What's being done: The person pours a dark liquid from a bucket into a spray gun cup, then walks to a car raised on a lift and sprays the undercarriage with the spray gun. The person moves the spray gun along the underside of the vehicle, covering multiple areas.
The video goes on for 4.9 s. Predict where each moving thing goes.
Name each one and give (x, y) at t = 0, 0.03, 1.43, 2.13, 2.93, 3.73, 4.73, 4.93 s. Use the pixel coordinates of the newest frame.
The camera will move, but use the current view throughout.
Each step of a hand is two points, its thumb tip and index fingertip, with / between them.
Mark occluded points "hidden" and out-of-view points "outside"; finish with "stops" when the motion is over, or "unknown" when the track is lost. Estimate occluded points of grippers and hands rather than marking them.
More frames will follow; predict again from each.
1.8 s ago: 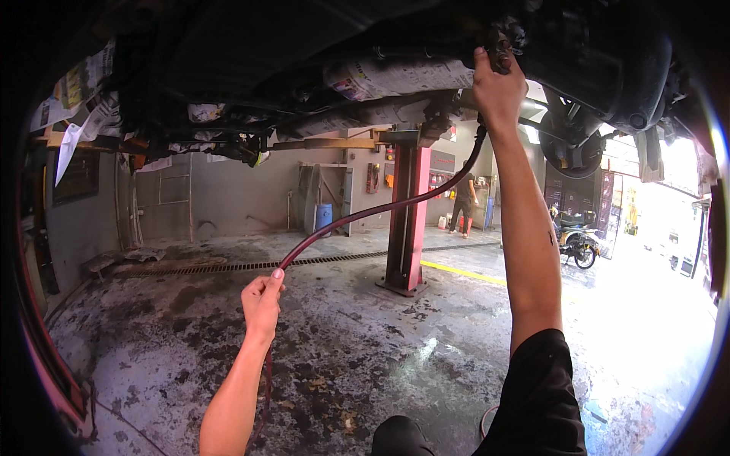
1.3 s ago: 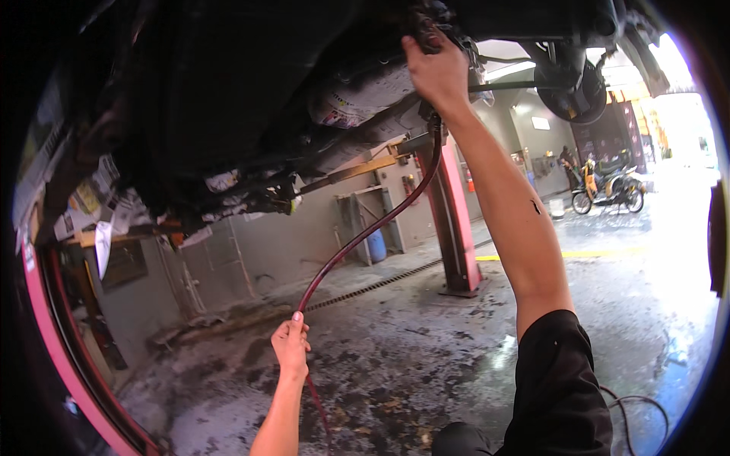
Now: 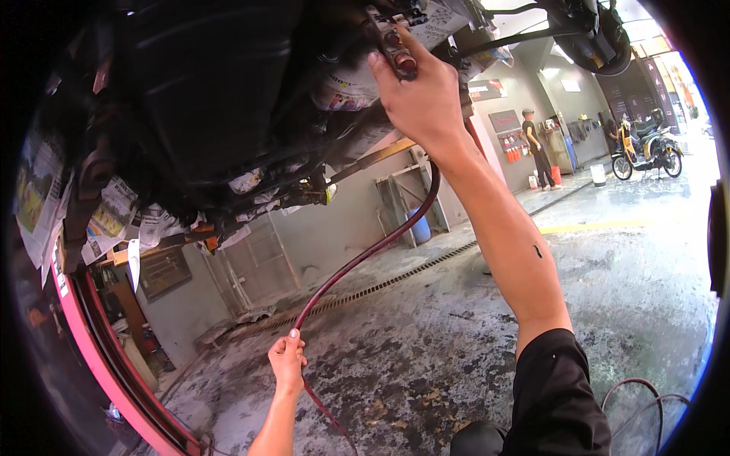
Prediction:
spray gun with black cup: (389, 36) (389, 34) (366, 38) (368, 42) (371, 125) (406, 145) (393, 115) (382, 115)
red air hose: (348, 268) (348, 266) (351, 270) (355, 269) (299, 313) (325, 327) (310, 288) (306, 289)
left hand: (291, 329)/(298, 346) (292, 328)/(299, 344) (296, 328)/(304, 344) (299, 329)/(308, 345) (238, 372)/(257, 386) (280, 370)/(294, 387) (266, 343)/(277, 353) (265, 345)/(277, 354)
right hand: (377, 61)/(392, 31) (377, 57)/(392, 28) (357, 65)/(372, 33) (355, 67)/(372, 31) (356, 150)/(371, 120) (400, 162)/(402, 144) (386, 127)/(389, 111) (377, 130)/(380, 113)

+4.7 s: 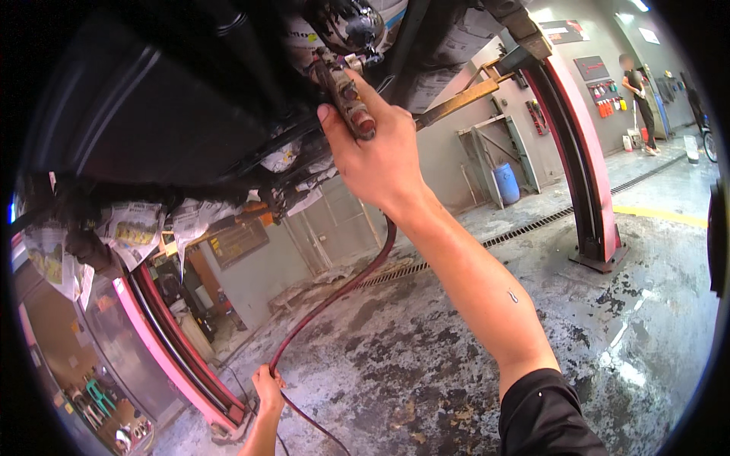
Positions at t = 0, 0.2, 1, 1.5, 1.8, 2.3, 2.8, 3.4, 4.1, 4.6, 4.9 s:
spray gun with black cup: (340, 80) (328, 84) (322, 45) (321, 66) (322, 43) (328, 31) (363, 65) (390, 45) (369, 52) (310, 108) (253, 152)
red air hose: (323, 304) (318, 305) (300, 293) (300, 301) (298, 295) (296, 293) (313, 304) (307, 296) (308, 297) (296, 325) (292, 340)
left hand: (264, 364)/(274, 375) (262, 367)/(272, 378) (249, 362)/(260, 374) (244, 366)/(254, 378) (243, 363)/(254, 375) (243, 364)/(255, 377) (254, 365)/(265, 377) (254, 361)/(267, 373) (254, 363)/(268, 376) (238, 386)/(250, 397) (237, 397)/(248, 408)
right hand: (324, 109)/(333, 73) (320, 116)/(329, 80) (302, 70)/(324, 33) (307, 97)/(322, 62) (302, 70)/(318, 33) (303, 53)/(316, 19) (354, 93)/(364, 64) (376, 70)/(383, 44) (355, 74)/(366, 47) (293, 144)/(311, 103) (245, 192)/(256, 138)

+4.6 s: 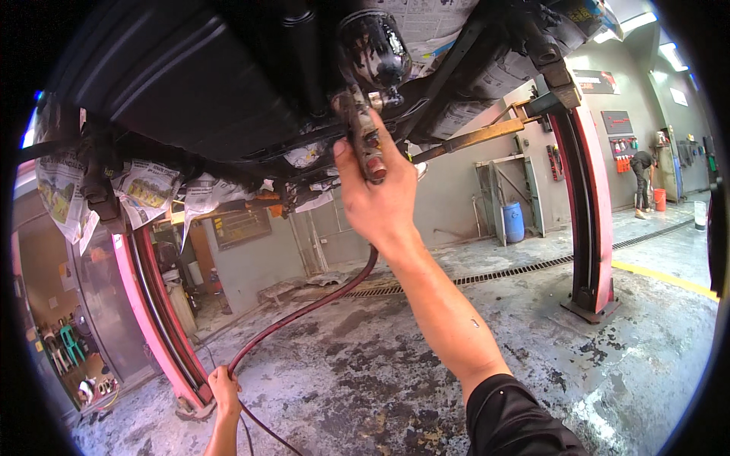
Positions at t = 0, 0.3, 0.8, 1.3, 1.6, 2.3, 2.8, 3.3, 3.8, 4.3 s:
spray gun with black cup: (362, 117) (305, 145) (287, 128) (278, 113) (278, 122) (274, 107) (277, 109) (290, 134) (284, 123) (305, 148)
red air hose: (291, 317) (283, 331) (287, 322) (283, 314) (282, 320) (285, 316) (283, 318) (282, 329) (279, 324) (277, 333)
left hand: (222, 364)/(231, 377) (217, 375)/(225, 387) (225, 370)/(234, 384) (223, 369)/(232, 380) (221, 372)/(231, 383) (222, 372)/(233, 380) (221, 372)/(231, 385) (221, 376)/(230, 390) (218, 377)/(227, 391) (215, 377)/(223, 391)
right hand: (341, 147)/(362, 114) (288, 179)/(310, 133) (272, 166)/(295, 117) (262, 153)/(280, 94) (266, 162)/(281, 109) (257, 154)/(276, 93) (261, 153)/(278, 95) (277, 175)/(294, 124) (267, 161)/(288, 114) (291, 179)/(311, 144)

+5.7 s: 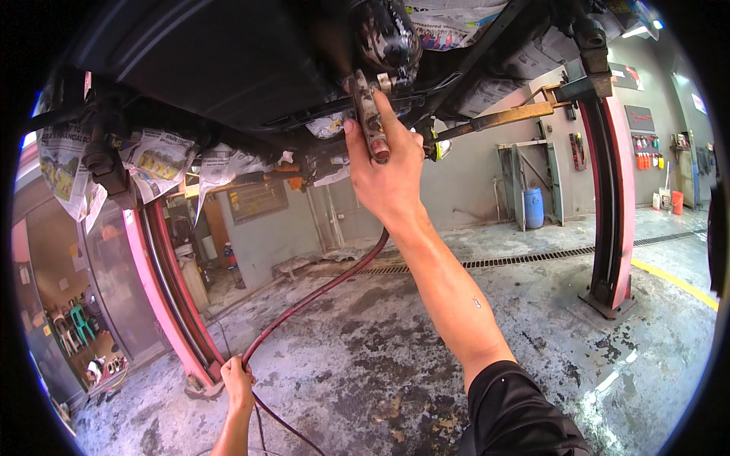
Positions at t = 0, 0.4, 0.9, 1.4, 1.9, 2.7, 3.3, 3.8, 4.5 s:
spray gun with black cup: (365, 98) (347, 77) (360, 110) (382, 137) (428, 123) (429, 82) (436, 57) (449, 37) outside
red air hose: (303, 301) (294, 293) (300, 305) (314, 316) (334, 297) (318, 267) (305, 256) (323, 260) (375, 267)
left hand: (235, 354)/(245, 369) (232, 352)/(242, 367) (234, 356)/(244, 372) (244, 358)/(253, 374) (268, 339)/(278, 353) (250, 319)/(261, 333) (236, 322)/(246, 335) (244, 318)/(254, 333) (274, 317)/(284, 336)
right hand: (349, 129)/(371, 95) (326, 107)/(350, 69) (343, 137)/(363, 106) (369, 162)/(388, 135) (415, 146)/(429, 118) (421, 99)/(428, 79) (421, 73)/(434, 54) (434, 53)/(447, 32) (463, 17)/(469, 23)

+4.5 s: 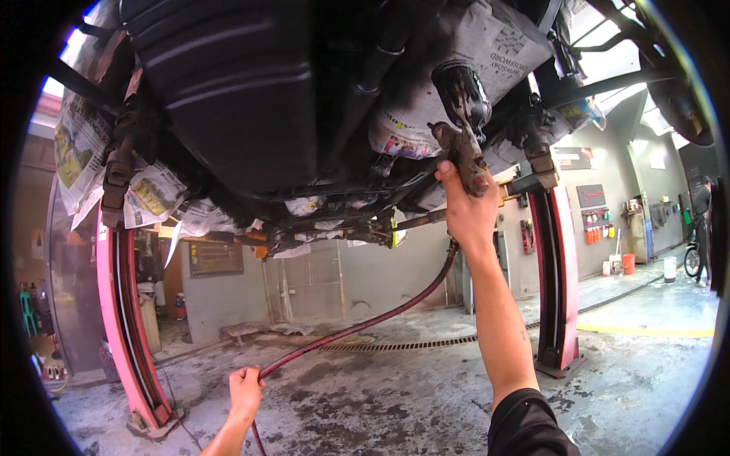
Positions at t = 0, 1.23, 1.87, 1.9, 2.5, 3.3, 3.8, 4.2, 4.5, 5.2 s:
spray gun with black cup: (464, 146) (498, 189) (500, 231) (497, 230) (493, 184) outside (296, 212) (299, 260) (310, 275) (319, 172)
red air hose: (346, 332) (385, 365) (393, 364) (392, 364) (422, 383) (302, 390) outside outside outside outside
left hand: (254, 365)/(261, 382) (301, 364)/(302, 388) (316, 353)/(304, 367) (313, 355)/(302, 371) (346, 367)/(339, 387) (342, 358)/(345, 336) (237, 46)/(341, 66) (240, 48)/(333, 51) (248, 66)/(344, 77) (292, 131)/(391, 157)
right hand: (443, 162)/(445, 161) (489, 225)/(494, 204) (484, 260)/(488, 251) (482, 266)/(486, 257) (484, 282)/(503, 187) (354, 101)/outside (315, 295)/(288, 206) (324, 344)/(282, 264) (332, 359)/(292, 277) (341, 265)/(303, 161)

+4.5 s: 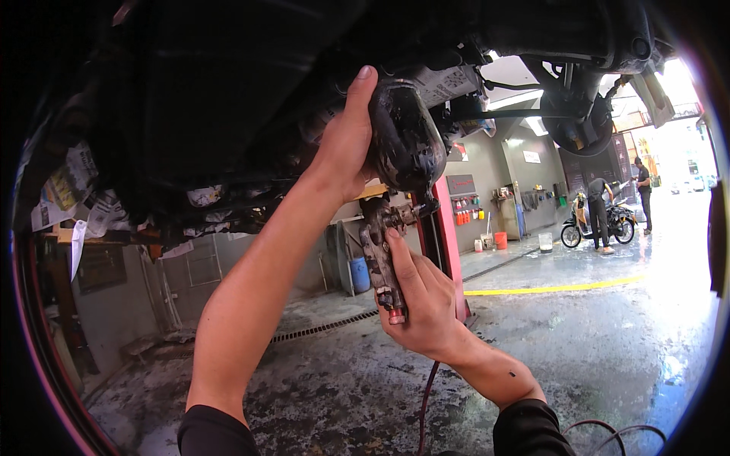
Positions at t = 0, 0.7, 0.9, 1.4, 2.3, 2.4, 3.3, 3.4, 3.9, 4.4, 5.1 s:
spray gun with black cup: (382, 228) (443, 165) (467, 129) (464, 98) (448, 65) (448, 65) (462, 60) (464, 61) (442, 68) (442, 73) (488, 109)
red air hose: (427, 399) (439, 378) (445, 365) (431, 337) (425, 310) (424, 312) (424, 310) (425, 310) (420, 312) (415, 314) (389, 321)
left hand: (364, 64)/(413, 103) (357, 122)/(373, 151) (410, 265)/(398, 237) (449, 347)/(442, 318) (426, 325)/(429, 320) (424, 325)/(429, 321) (424, 324)/(428, 319) (426, 324)/(429, 318) (424, 326)/(425, 320) (419, 327)/(421, 321) (391, 338)/(391, 335)
right hand: (386, 294)/(395, 225) (433, 213)/(452, 160) (448, 170)/(480, 116) (441, 141)/(471, 96) (425, 94)/(446, 62) (427, 93)/(448, 63) (440, 84)/(459, 57) (441, 85)/(460, 58) (425, 94)/(442, 64) (421, 96)/(442, 68) (456, 135)/(482, 103)

